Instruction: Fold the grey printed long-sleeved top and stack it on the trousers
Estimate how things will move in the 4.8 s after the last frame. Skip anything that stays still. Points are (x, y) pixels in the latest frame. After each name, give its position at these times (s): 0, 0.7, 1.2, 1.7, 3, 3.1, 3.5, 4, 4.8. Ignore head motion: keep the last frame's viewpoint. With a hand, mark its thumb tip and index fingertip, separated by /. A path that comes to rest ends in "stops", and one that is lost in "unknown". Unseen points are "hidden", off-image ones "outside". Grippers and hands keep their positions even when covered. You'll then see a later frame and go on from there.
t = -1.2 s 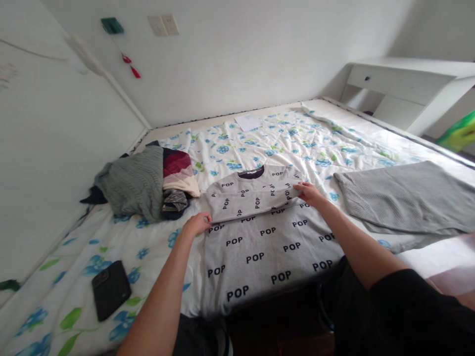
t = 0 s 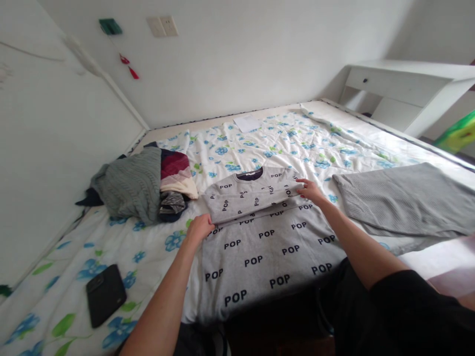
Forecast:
left hand: (210, 226)/(211, 226) (221, 227)/(223, 225) (219, 220)/(220, 223) (228, 216)/(225, 204) (236, 188)/(229, 183) (230, 187)/(221, 183) (209, 193)/(202, 190) (197, 239)/(190, 230) (217, 276)/(208, 279)
right hand: (296, 194)/(296, 184) (299, 185)/(293, 176) (300, 196)/(298, 188) (276, 205)/(277, 191) (272, 219)/(269, 198) (273, 219)/(270, 198) (274, 219)/(270, 198) (285, 210)/(279, 199) (335, 255)/(338, 244)

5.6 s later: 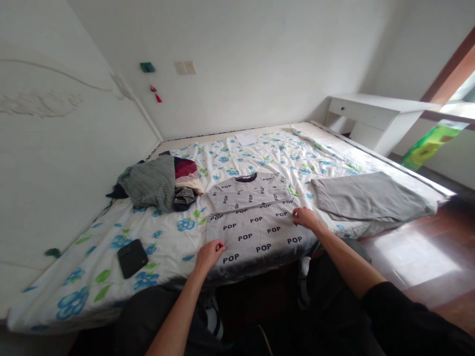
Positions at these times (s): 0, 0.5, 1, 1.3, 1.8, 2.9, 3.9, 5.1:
left hand: (224, 248)/(224, 249) (224, 247)/(222, 249) (223, 255)/(222, 258) (228, 245)/(230, 237) (230, 267)/(235, 266) (228, 210)/(227, 209) (236, 210)/(240, 205) (226, 219)/(230, 216)
right hand: (297, 221)/(293, 218) (290, 225)/(288, 226) (294, 222)/(293, 223) (281, 224)/(279, 216) (267, 226)/(264, 214) (251, 245)/(244, 239) (258, 212)/(253, 203) (286, 197)/(284, 198)

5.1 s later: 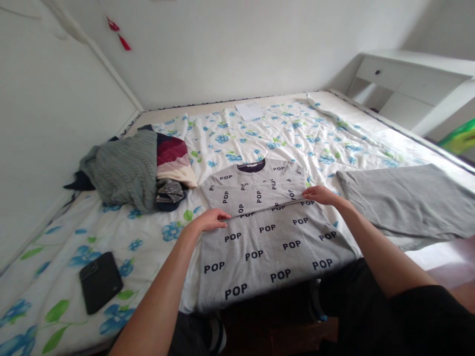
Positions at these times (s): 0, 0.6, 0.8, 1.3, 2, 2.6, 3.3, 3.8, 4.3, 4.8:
left hand: (226, 228)/(231, 221) (221, 228)/(231, 219) (220, 228)/(231, 219) (221, 229)/(232, 220) (222, 230)/(231, 220) (225, 229)/(232, 221) (226, 230)/(232, 221) (227, 227)/(231, 220) (227, 222)/(230, 221) (215, 209)/(214, 207)
right hand: (305, 196)/(301, 197) (272, 213)/(268, 199) (288, 206)/(286, 195) (299, 185)/(298, 177) (303, 184)/(302, 180) (271, 199)/(269, 188) (279, 194)/(278, 181) (276, 202)/(276, 186) unknown

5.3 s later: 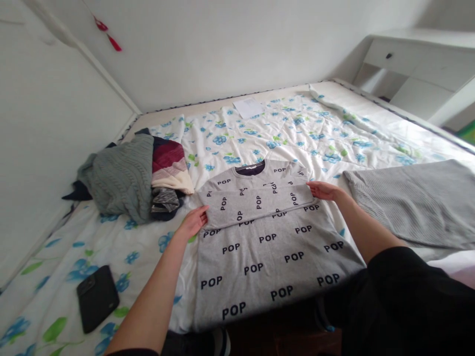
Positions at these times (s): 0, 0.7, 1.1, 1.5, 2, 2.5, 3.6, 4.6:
grey POP-printed long-sleeved top: (262, 236) (261, 235) (260, 230) (263, 218) (265, 252) (268, 257) (266, 249) (273, 253)
left hand: (212, 208)/(209, 207) (215, 194)/(213, 193) unknown
right hand: (305, 185)/(303, 184) (297, 191)/(295, 188) (292, 182)/(291, 175) (314, 186)/(313, 180) (327, 226)/(328, 221) (333, 247)/(337, 238) unknown

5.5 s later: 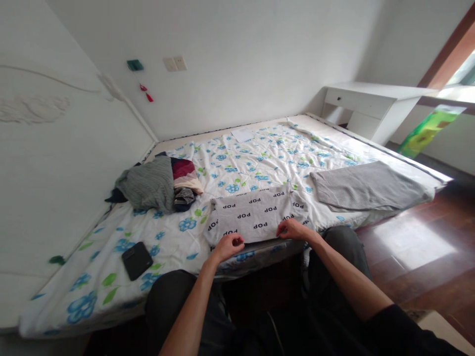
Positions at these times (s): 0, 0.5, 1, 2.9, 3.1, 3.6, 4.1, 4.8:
right hand: (283, 237)/(276, 238) (287, 239)/(280, 241) (291, 241)/(283, 243) (276, 237)/(279, 241) (266, 230)/(266, 234) (229, 206)/(229, 197) (256, 201)/(255, 194) (284, 188)/(290, 189)

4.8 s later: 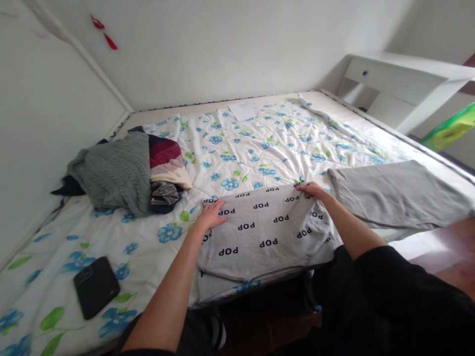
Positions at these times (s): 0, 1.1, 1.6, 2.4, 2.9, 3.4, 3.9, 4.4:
left hand: (224, 219)/(225, 203) (220, 212)/(216, 199) (216, 206)/(209, 203) (222, 214)/(222, 204) (221, 220)/(222, 204) (221, 226)/(222, 203) (220, 228)/(222, 203) (215, 228)/(220, 208)
right hand: (296, 188)/(301, 189) (308, 206)/(311, 208) (311, 210)/(310, 208) (302, 199)/(312, 199) (302, 194)/(303, 188) (289, 199)/(292, 186) (297, 220)/(298, 203) unknown

